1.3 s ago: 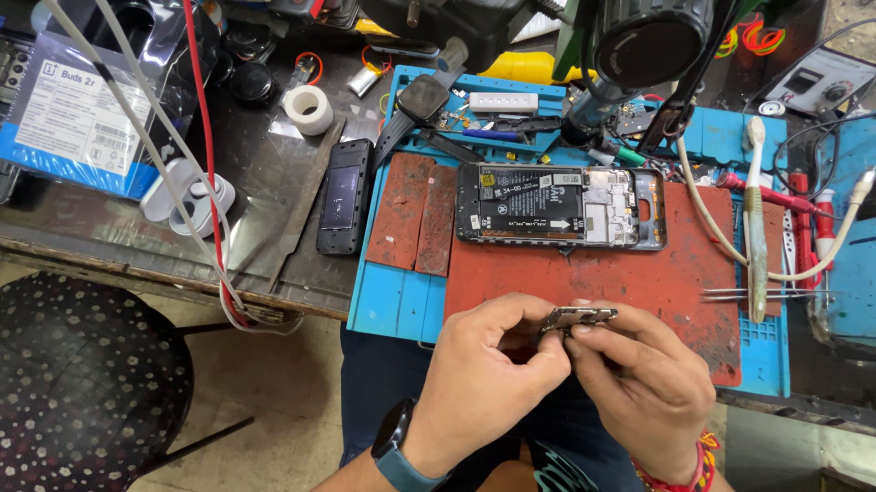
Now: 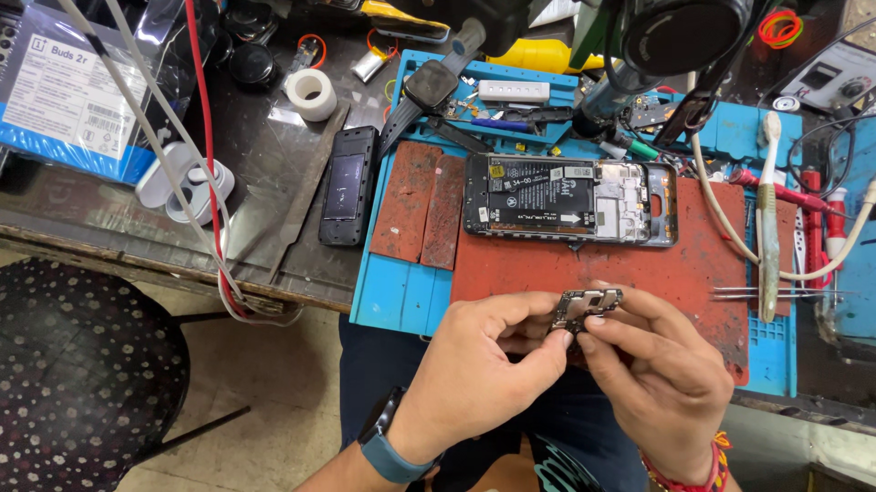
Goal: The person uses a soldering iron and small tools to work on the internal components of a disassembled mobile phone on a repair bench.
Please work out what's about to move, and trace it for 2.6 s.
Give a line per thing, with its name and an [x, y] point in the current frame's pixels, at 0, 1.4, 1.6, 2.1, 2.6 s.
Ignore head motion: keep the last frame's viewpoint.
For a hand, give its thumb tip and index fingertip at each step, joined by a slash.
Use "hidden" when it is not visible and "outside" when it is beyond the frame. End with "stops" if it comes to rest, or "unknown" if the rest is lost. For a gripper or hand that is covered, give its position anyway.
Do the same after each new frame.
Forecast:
small phone circuit board: [584, 306] [587, 302] [586, 310] [589, 323] [595, 332]
left hand: [566, 340]/[583, 304] [568, 327]/[575, 302] [570, 323]/[565, 258] [580, 331]/[573, 260] [586, 335]/[578, 275]
right hand: [588, 336]/[596, 316] [591, 341]/[602, 311] [596, 348]/[613, 292] [585, 380]/[616, 292] [595, 385]/[634, 305]

